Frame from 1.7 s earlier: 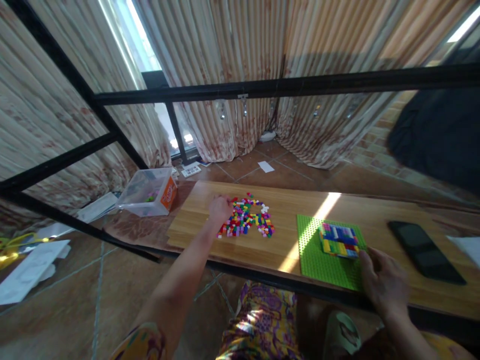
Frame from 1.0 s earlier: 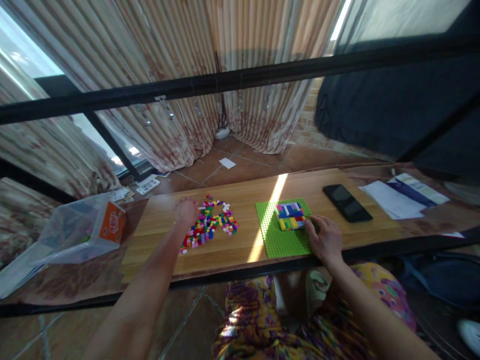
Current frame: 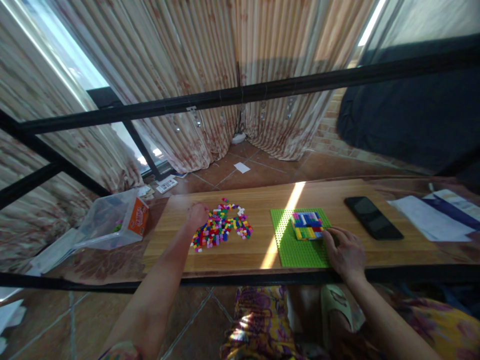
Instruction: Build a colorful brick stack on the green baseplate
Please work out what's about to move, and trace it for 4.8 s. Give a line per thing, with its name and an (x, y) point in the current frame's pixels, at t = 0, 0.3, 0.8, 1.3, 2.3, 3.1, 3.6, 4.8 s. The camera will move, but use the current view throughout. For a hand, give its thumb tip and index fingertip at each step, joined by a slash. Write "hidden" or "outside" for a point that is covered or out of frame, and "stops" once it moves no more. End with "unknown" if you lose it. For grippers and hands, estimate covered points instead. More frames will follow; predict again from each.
red brick: hidden hidden hidden hidden (281, 217) (283, 221) (284, 220) (296, 224)
left hand: (206, 212)/(208, 212) (205, 214)/(208, 213) (202, 217)/(205, 216) (205, 214)/(205, 213) (294, 219)/(293, 221) (294, 221)/(293, 222) (295, 220)/(293, 222) (247, 246)/(246, 246)
right hand: (323, 233)/(326, 232) (323, 233)/(325, 231) (323, 234)/(325, 231) (326, 231)/(325, 231) (313, 222)/(307, 224) (310, 222)/(308, 221) (308, 219)/(309, 218) (335, 212)/(331, 215)

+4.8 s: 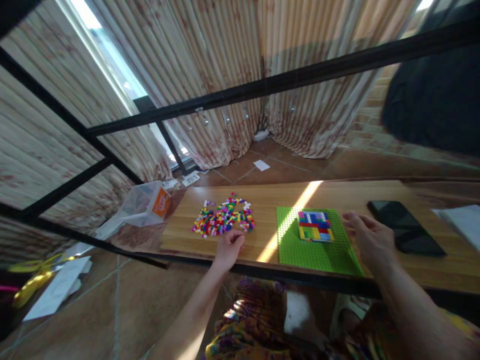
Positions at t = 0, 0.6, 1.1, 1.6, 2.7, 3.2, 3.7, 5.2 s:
long red brick: hidden hidden (208, 228) (206, 225) (280, 236) (283, 245) (278, 234) (219, 242)
left hand: (244, 238)/(244, 238) (205, 237)/(205, 231) (211, 230)/(210, 223) (210, 229)/(207, 228) (288, 238)/(285, 239) (292, 236)/(288, 243) (291, 236)/(287, 237) (223, 247)/(222, 237)
right hand: (344, 214)/(341, 217) (333, 221)/(333, 223) (329, 221)/(330, 224) (329, 221)/(330, 223) (288, 231)/(284, 230) (292, 233)/(287, 238) (289, 231)/(288, 240) (253, 220)/(245, 211)

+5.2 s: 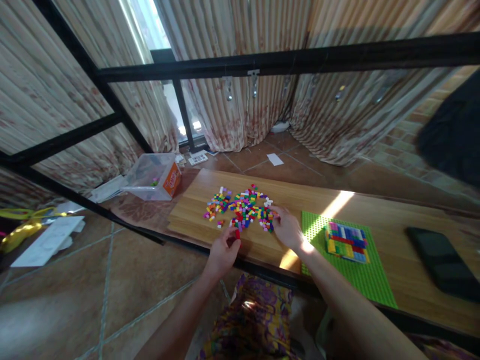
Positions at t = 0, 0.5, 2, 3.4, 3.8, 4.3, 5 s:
long red brick: (235, 235) (230, 237) (242, 249) (288, 243) hidden hidden (289, 242)
small green brick: hidden hidden (263, 238) (362, 242) hidden hidden hidden
left hand: (240, 242)/(240, 231) (234, 244)/(234, 231) (253, 236)/(254, 238) (310, 244)/(300, 243) stops
right hand: (276, 219)/(267, 208) (254, 228)/(250, 219) (266, 238)/(259, 236) (370, 244)/(360, 243) (353, 241)/(345, 243) (355, 244)/(342, 242) (356, 248)/(341, 239)

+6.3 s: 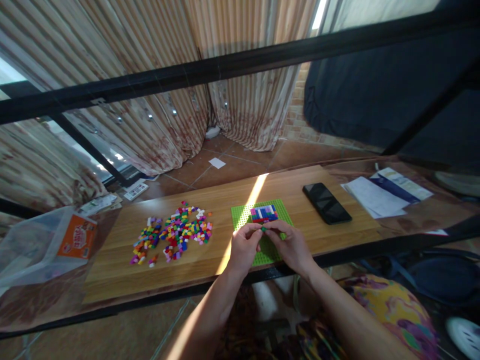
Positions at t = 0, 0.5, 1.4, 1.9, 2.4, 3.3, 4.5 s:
long red brick: hidden hidden hidden (262, 250) (270, 229) (273, 230) (271, 223)
left hand: (263, 230)/(263, 229) (262, 235)/(263, 226) (267, 235)/(263, 224) (260, 224)/(261, 219) (259, 234)/(261, 227) (268, 230)/(271, 232) (265, 224)/(267, 228)
right hand: (267, 231)/(262, 230) (272, 223)/(266, 224) (273, 230)/(264, 223) (265, 248)/(257, 248) (280, 229)/(275, 229) (280, 231)/(275, 229) (280, 224)/(275, 226)

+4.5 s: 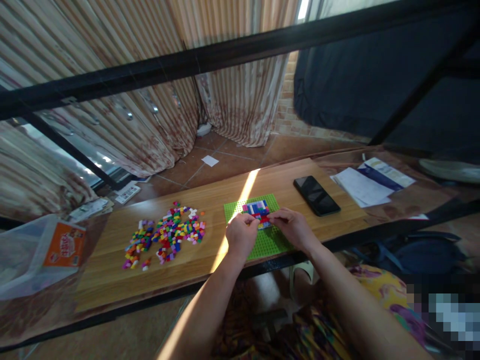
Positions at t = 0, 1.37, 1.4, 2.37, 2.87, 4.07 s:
left hand: (256, 221)/(258, 225) (263, 234)/(261, 218) (263, 235)/(261, 219) (186, 241)/(188, 230) (188, 234)/(192, 231) (235, 238)/(237, 234)

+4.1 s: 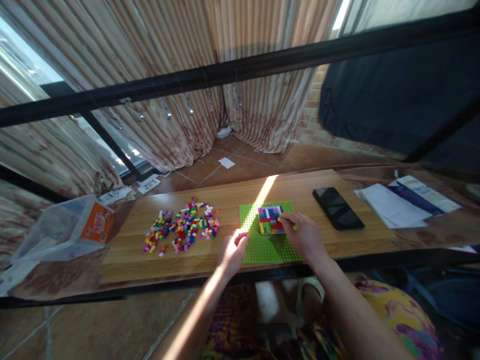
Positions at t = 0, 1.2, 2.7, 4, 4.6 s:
small red brick: hidden hidden hidden (264, 222) (279, 216)
left hand: (247, 238)/(250, 235) (248, 240)/(252, 238) (195, 236)/(193, 233) (263, 231)/(263, 231) (242, 237)/(243, 237)
right hand: (282, 220)/(279, 220) (280, 219)/(277, 216) (280, 217)/(279, 215) (270, 226)/(267, 223) (282, 217)/(278, 218)

